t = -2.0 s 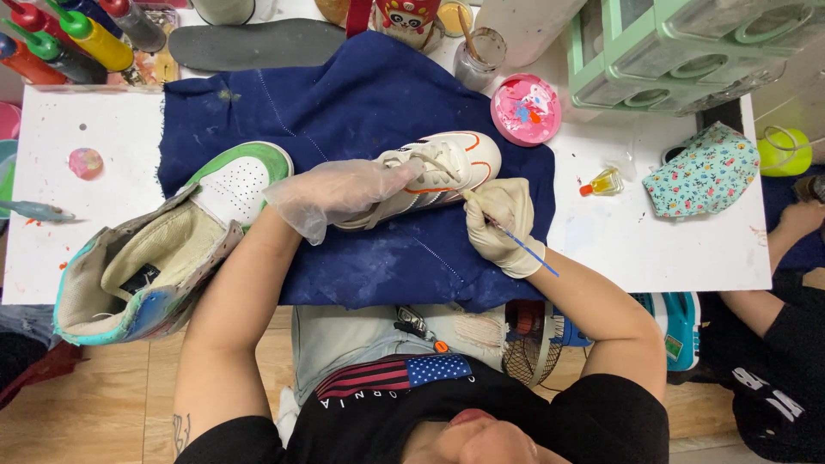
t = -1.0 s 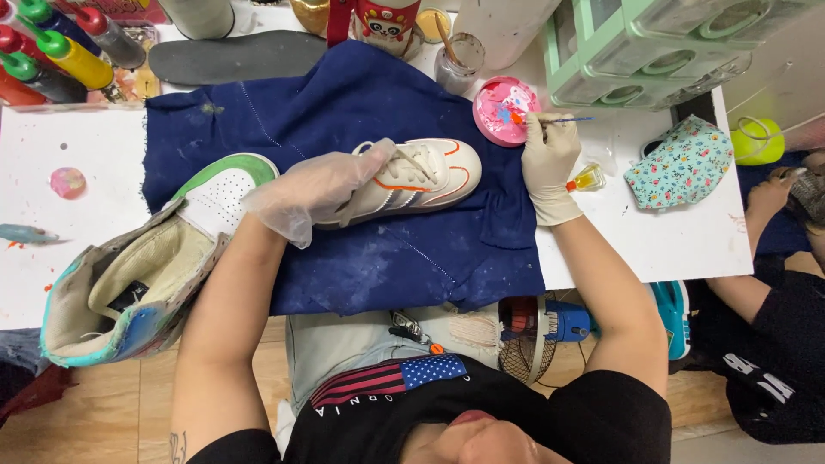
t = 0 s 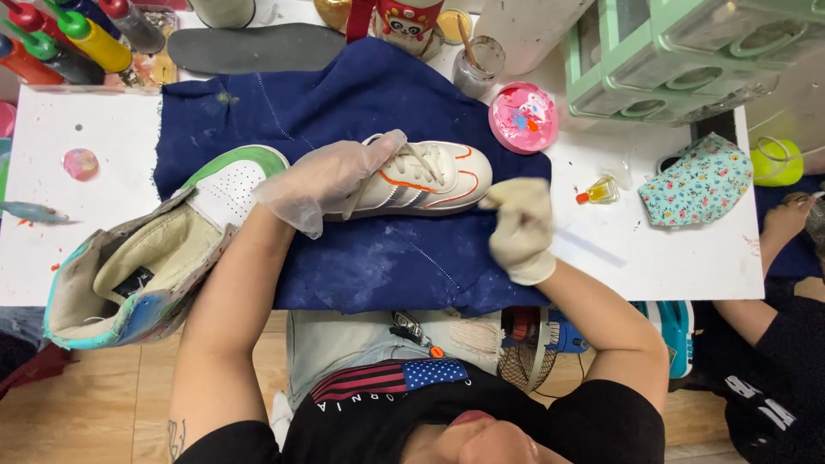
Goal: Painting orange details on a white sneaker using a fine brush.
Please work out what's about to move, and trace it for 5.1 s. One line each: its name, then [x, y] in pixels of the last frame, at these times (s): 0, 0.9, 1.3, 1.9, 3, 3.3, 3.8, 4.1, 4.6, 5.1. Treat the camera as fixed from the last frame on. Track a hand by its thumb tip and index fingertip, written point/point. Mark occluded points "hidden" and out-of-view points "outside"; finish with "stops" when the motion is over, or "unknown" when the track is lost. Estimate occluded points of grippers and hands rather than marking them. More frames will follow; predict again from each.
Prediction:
fine blue-handled paintbrush: [554, 228] [497, 249] [498, 248] [507, 243] [506, 235] [508, 235] [507, 230] [509, 223] [514, 202] [512, 204]
right hand: [504, 188]/[483, 206] [450, 216]/[450, 203] [452, 214]/[450, 201] [465, 210]/[462, 200] [458, 202]/[463, 196] [461, 203]/[464, 198] [462, 199]/[463, 195] [460, 200]/[464, 198] [461, 187]/[463, 190] [459, 187]/[462, 190]

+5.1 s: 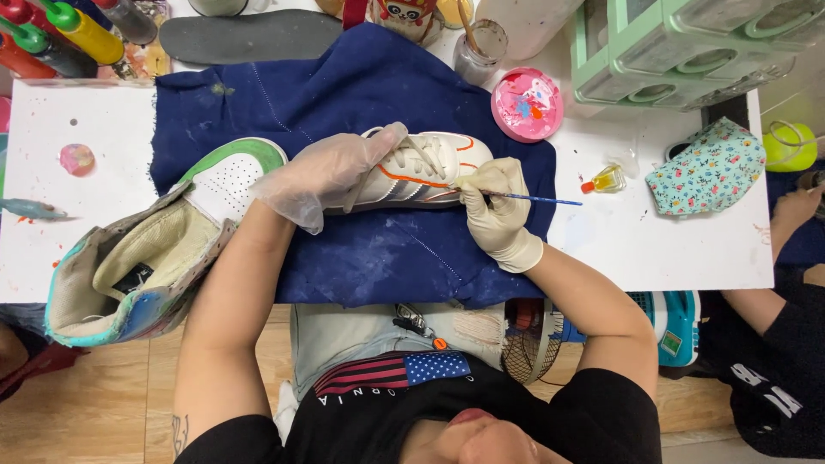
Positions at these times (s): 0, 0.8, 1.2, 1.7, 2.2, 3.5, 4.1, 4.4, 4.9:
white sneaker with orange lines: [402, 171] [403, 171] [403, 169] [398, 167] [391, 171] [389, 176] stops
fine blue-handled paintbrush: [517, 196] [516, 194] [580, 179] [584, 111] [583, 107] [581, 109] [514, 239] [503, 252] [507, 253]
left hand: [411, 127]/[379, 176] [410, 125]/[377, 183] [414, 127]/[380, 180] [413, 126]/[383, 180] [400, 136]/[376, 190] [401, 143]/[375, 193] [392, 153]/[376, 193] [385, 155]/[381, 186] [395, 147]/[378, 185]
right hand: [462, 180]/[465, 182] [468, 175]/[475, 180] [534, 145]/[514, 161] [561, 96]/[564, 107] [558, 98]/[559, 117] [561, 97]/[566, 124] [466, 220]/[457, 204] [453, 229]/[451, 213] [458, 235]/[450, 216]

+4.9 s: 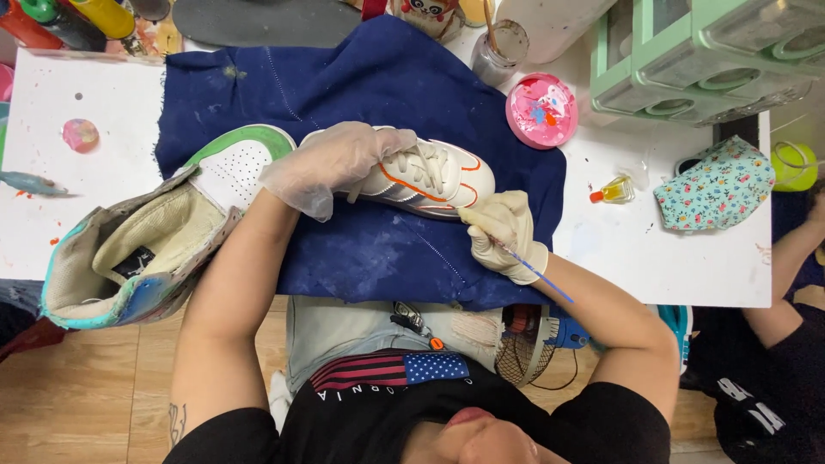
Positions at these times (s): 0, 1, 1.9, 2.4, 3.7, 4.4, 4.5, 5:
fine blue-handled paintbrush: [518, 256] [520, 246] [524, 229] [525, 228] [515, 224] [544, 181] [612, 151] [600, 126]
left hand: [417, 142]/[395, 180] [412, 149]/[388, 186] [419, 147]/[392, 189] [420, 150]/[394, 193] [415, 147]/[390, 186] [417, 148]/[390, 187] [419, 146]/[387, 191] [402, 163]/[380, 183]
right hand: [470, 235]/[463, 215] [472, 223]/[465, 208] [478, 204]/[477, 195] [479, 206]/[474, 197] [472, 209]/[467, 198] [503, 152]/[500, 162] [579, 113]/[558, 122] [577, 107]/[581, 120]

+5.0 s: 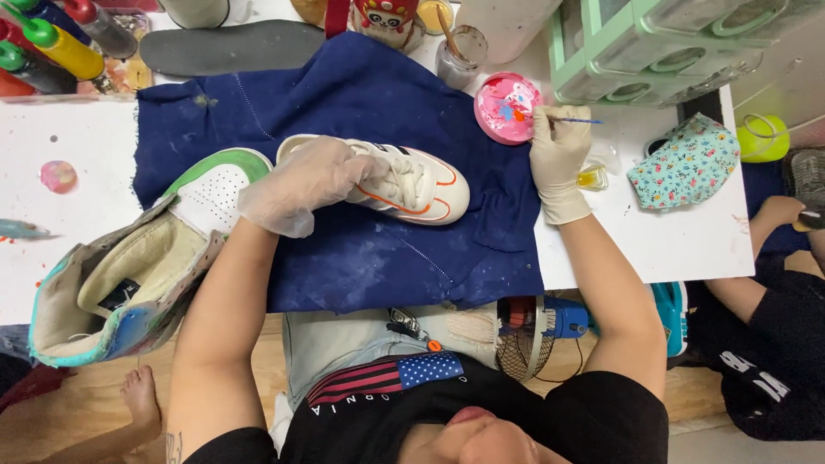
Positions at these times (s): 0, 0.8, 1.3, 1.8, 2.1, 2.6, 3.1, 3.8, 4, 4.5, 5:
fine blue-handled paintbrush: [562, 120] [577, 117] [524, 208] [494, 248] [493, 250] [496, 250] [489, 254] [495, 239] [494, 243] [498, 231] [495, 223]
left hand: [372, 174]/[354, 195] [381, 163]/[363, 187] [385, 169]/[373, 185] stops
right hand: [538, 104]/[543, 116] [544, 103]/[549, 121] [474, 204]/[451, 205] [441, 237]/[430, 227] [440, 234]/[430, 225] [443, 234]/[435, 227] [440, 232]/[433, 225] [447, 223]/[438, 217] [444, 228]/[436, 225] [448, 216]/[440, 215] [445, 208]/[440, 210]

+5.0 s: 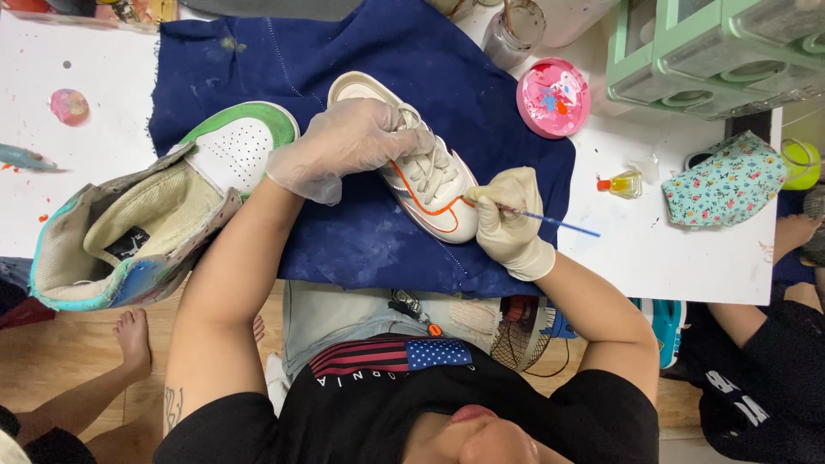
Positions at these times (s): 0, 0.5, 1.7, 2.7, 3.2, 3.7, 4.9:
fine blue-handled paintbrush: [531, 215] [622, 154] [616, 110] [558, 208] [547, 210] [545, 214] [541, 230]
left hand: [414, 147]/[404, 152] [421, 143]/[405, 153] [420, 145]/[411, 149] [433, 147]/[418, 155] [427, 149]/[413, 159] [424, 148]/[409, 159] [416, 148]/[405, 154]
right hand: [481, 192]/[474, 193] [597, 106]/[583, 117] [586, 92]/[584, 114] [512, 199]/[481, 197] [501, 199]/[480, 194] [494, 198]/[478, 196] [492, 212]/[480, 207]

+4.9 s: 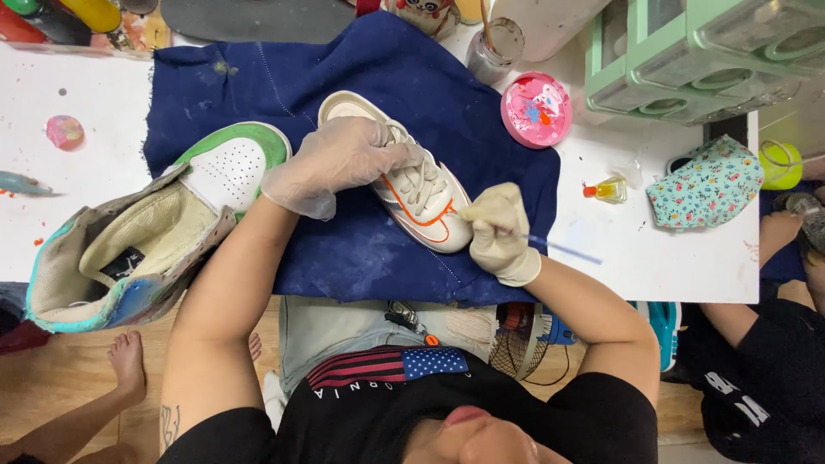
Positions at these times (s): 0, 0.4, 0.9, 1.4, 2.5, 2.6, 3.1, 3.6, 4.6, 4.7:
white sneaker with orange lines: [397, 173] [398, 173] [392, 179] [402, 174] [409, 174] [407, 175] [406, 188] [396, 197] stops
fine blue-handled paintbrush: [528, 237] [526, 239] [513, 268] [608, 138] [603, 119] [603, 118] [615, 117] [600, 136] [527, 208] [530, 203]
left hand: [405, 162]/[394, 168] [403, 164]/[390, 171] [414, 162]/[396, 176] [430, 142]/[398, 162] [395, 160]/[393, 153] [394, 161]/[392, 151] [422, 175]/[406, 135] [412, 178]/[400, 156] [396, 207]/[416, 188] [402, 199]/[415, 185]
right hand: [480, 222]/[469, 217] [475, 224]/[461, 218] [459, 234]/[457, 216] [572, 110]/[572, 125] [568, 106]/[573, 119] [567, 105]/[576, 117] [580, 107]/[582, 126] [602, 119]/[578, 130] [475, 193]/[466, 190] [478, 192]/[470, 191]

